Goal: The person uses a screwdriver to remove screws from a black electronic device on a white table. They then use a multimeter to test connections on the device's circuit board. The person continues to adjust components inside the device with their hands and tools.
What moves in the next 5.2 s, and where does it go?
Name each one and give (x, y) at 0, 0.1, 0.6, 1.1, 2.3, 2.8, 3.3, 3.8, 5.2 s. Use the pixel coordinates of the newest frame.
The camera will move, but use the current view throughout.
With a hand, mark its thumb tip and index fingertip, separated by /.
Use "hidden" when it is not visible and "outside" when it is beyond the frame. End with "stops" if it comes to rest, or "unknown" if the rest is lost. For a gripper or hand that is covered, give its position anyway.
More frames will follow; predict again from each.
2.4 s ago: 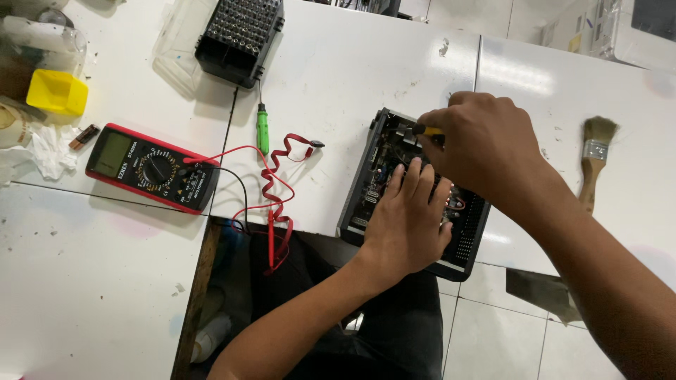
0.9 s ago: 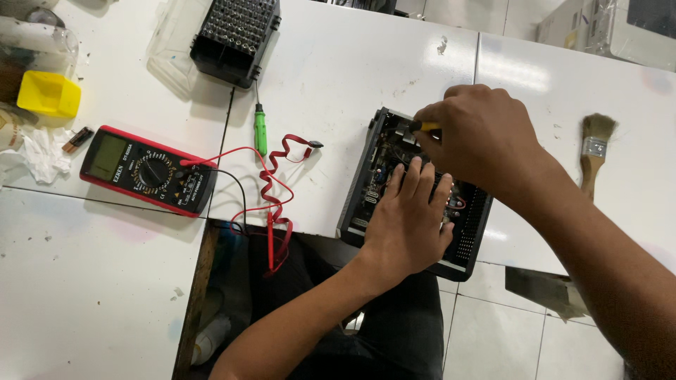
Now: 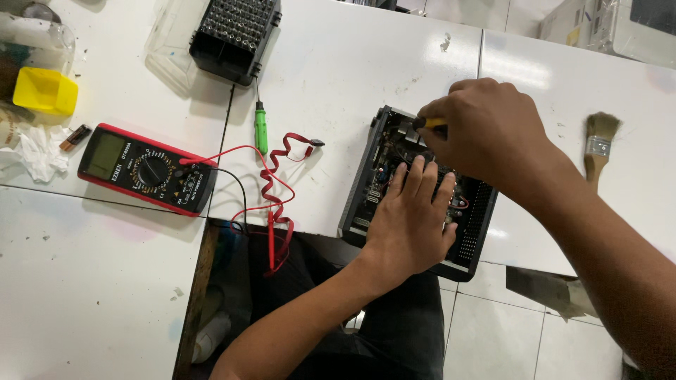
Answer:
right hand: (424, 128)/(421, 119) (425, 127)/(421, 119) (427, 127)/(425, 121) (423, 129)/(421, 120) (410, 130)/(432, 114) (408, 104)/(447, 113) (419, 116)/(420, 95) (418, 116)/(414, 96) (409, 112)/(417, 105)

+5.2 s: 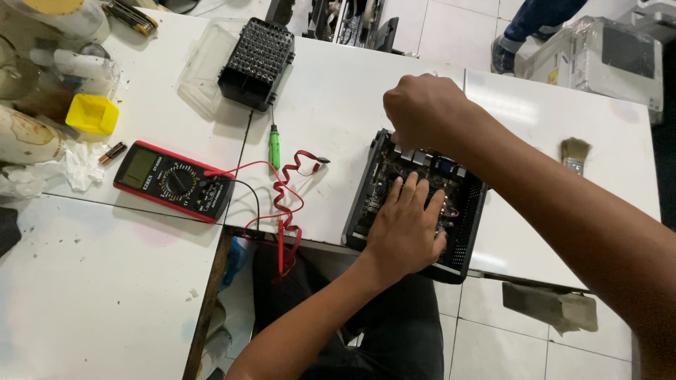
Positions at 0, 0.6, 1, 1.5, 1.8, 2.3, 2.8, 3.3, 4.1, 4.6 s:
right hand: (404, 135)/(411, 129) (414, 118)/(412, 132) (417, 123)/(420, 130) (395, 126)/(396, 121) (399, 124)/(398, 120) (405, 134)/(412, 125) (389, 131)/(401, 121) (390, 131)/(395, 119) (382, 125)/(403, 123) (406, 137)/(408, 135)

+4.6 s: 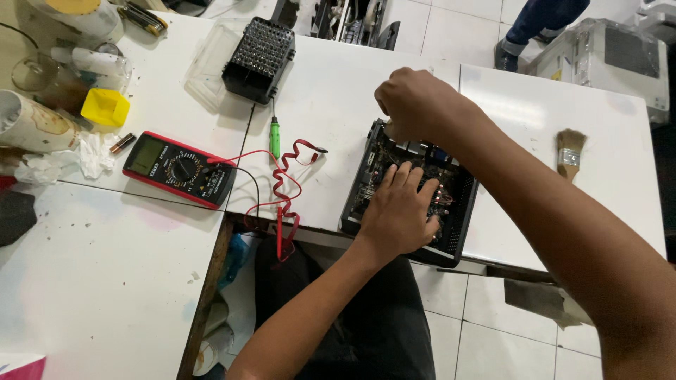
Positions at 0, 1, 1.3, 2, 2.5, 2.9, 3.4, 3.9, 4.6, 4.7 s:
left hand: (434, 218)/(435, 181) (435, 215)/(435, 179) (435, 217)/(435, 180) (436, 217)/(437, 181) (436, 218)/(436, 180) (433, 216)/(436, 179) (436, 217)/(436, 180) (436, 217)/(436, 180) (434, 204)/(431, 169) (435, 205)/(430, 169)
right hand: (400, 127)/(402, 124) (410, 123)/(397, 119) (405, 135)/(395, 113) (393, 112)/(406, 116) (392, 121)/(415, 124) (381, 117)/(407, 110) (393, 123)/(423, 120) (398, 126)/(429, 123) (401, 147)/(399, 119) (416, 120)/(406, 108)

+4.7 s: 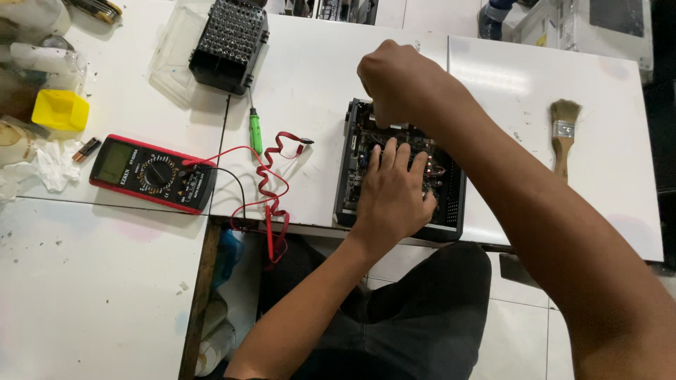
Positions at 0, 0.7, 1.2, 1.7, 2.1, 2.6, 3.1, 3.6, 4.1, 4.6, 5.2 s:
yellow and black screwdriver: hidden (366, 95) (369, 97) (373, 99) (363, 93) (364, 92) (365, 92) (366, 92) hidden hidden (383, 92)
right hand: (404, 103)/(393, 92) (392, 104)/(378, 97) (370, 90)/(373, 91) (381, 113)/(375, 97) (374, 104)/(367, 90) (388, 84)/(380, 79) (371, 90)/(362, 66) (385, 93)/(377, 87) (359, 96)/(365, 92) (378, 95)/(382, 95) (395, 105)/(394, 88)

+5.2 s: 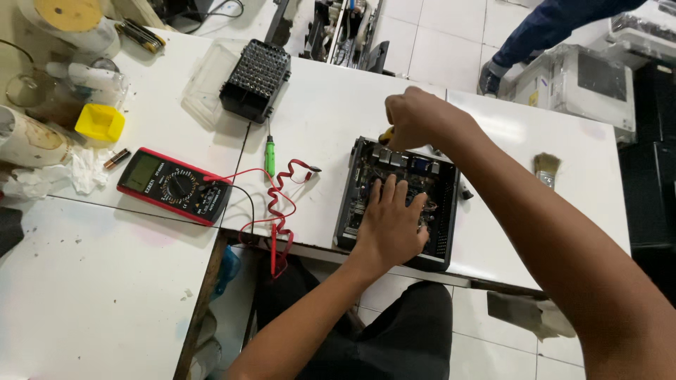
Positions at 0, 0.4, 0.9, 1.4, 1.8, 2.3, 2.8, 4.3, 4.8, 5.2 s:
yellow and black screwdriver: (388, 134) hidden hidden hidden (374, 139) hidden hidden hidden hidden (372, 124)
left hand: (423, 227)/(421, 197) (423, 226)/(422, 198) (423, 226)/(424, 196) (423, 228)/(423, 197) (423, 225)/(423, 197) (424, 224)/(423, 194) (429, 228)/(425, 197) (431, 215)/(426, 185) stops
right hand: (396, 146)/(397, 132) (383, 138)/(390, 140) (366, 131)/(368, 131) (369, 135)/(373, 137) (383, 154)/(377, 133) (372, 118)/(390, 130) (368, 121)/(374, 124) (371, 118)/(378, 111) (358, 110)/(380, 115) (371, 114)/(379, 111)

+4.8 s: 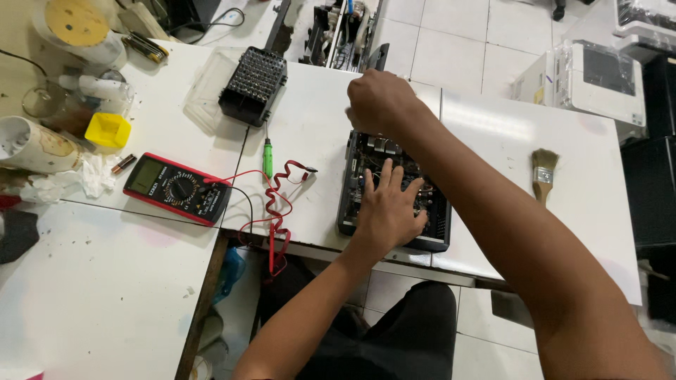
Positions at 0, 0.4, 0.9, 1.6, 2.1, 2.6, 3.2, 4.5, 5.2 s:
right hand: (350, 112)/(372, 116) (363, 115)/(372, 112) (364, 117)/(374, 117) (368, 126)/(372, 121) (367, 124)/(372, 121) (360, 119)/(372, 119) (368, 125)/(377, 124) (365, 115)/(373, 120) (369, 133)/(362, 121)

